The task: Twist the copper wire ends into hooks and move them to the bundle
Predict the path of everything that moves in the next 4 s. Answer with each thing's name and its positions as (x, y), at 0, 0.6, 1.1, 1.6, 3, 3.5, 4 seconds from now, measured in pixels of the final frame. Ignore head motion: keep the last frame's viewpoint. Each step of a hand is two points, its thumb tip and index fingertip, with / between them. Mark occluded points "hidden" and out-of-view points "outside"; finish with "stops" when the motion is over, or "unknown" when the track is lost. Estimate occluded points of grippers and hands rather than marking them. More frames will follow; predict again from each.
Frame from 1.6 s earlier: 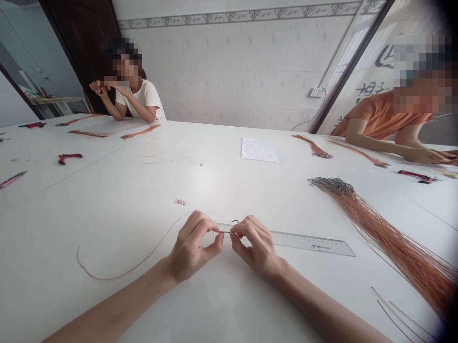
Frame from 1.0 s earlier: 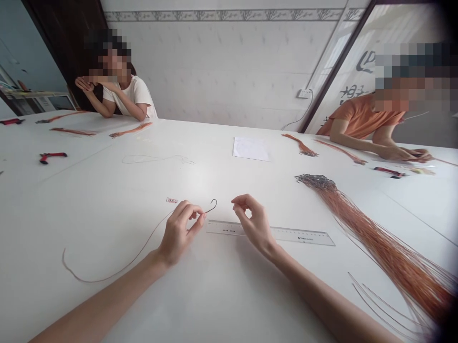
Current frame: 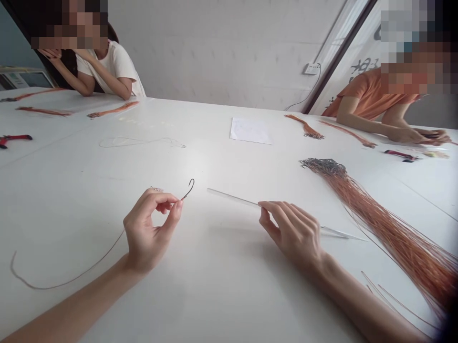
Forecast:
dark hook with copper wire: (190, 190) (199, 195) (203, 201) (206, 207) (206, 214) (444, 235) hidden
clear plastic ruler: (283, 212) (272, 228) (263, 238) stops
dark hook with copper wire: hidden hidden hidden outside hidden (182, 214) (190, 241)
left hand: (178, 202)/(180, 208) (185, 205)/(186, 213) (191, 207)/(192, 216) (197, 214)/(199, 220) unknown
right hand: (268, 210)/(260, 211) (250, 229)/(241, 227) (242, 233)/(236, 234) (209, 204)/(212, 216) (215, 209)/(216, 220) outside unknown

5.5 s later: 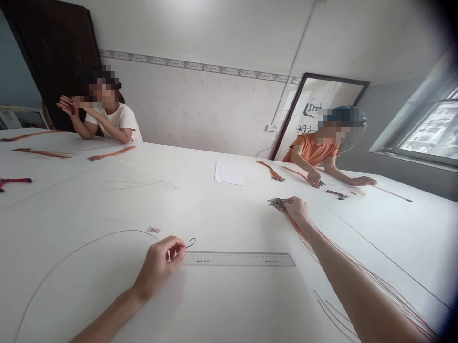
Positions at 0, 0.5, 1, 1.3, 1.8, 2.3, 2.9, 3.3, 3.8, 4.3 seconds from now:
dark hook with copper wire: (191, 244) (188, 250) (187, 253) (187, 253) (186, 254) (186, 253) (187, 252) (188, 252) (188, 253) (186, 259)
right hand: (287, 203)/(283, 202) (207, 238)/(205, 245) (198, 241)/(202, 251) (198, 244)/(201, 252) (197, 245)/(201, 253) (197, 244)/(201, 253) (198, 242)/(201, 252) (200, 239)/(204, 250) (204, 246)/(198, 244) (200, 258)/(198, 263)

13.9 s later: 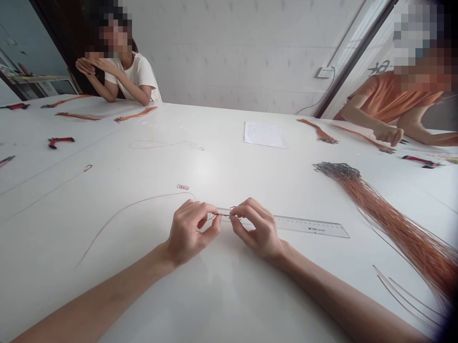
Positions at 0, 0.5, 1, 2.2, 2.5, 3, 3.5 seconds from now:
dark hook with copper wire: (227, 215) (227, 215) (227, 215) (227, 216) (225, 214) (225, 203) (237, 203)
left hand: (217, 214)/(217, 221) (218, 214)/(217, 220) (217, 214)/(218, 220) (218, 215)/(216, 220) (216, 212)/(217, 218) (214, 206)/(217, 208) (210, 202)/(209, 210)
right hand: (234, 214)/(232, 220) (235, 214)/(233, 221) (234, 215)/(233, 222) (233, 217)/(231, 224) (233, 213)/(231, 218) (234, 205)/(228, 207) (245, 202)/(242, 206)

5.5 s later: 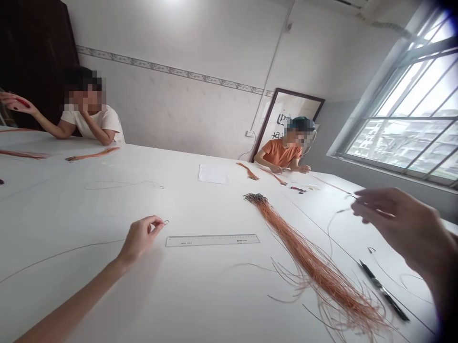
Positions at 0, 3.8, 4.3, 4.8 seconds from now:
dark hook with copper wire: (352, 196) (244, 206) stops
dark hook with copper wire: (165, 223) (176, 232) stops
left hand: (163, 224)/(162, 228) (168, 233)/(168, 237) stops

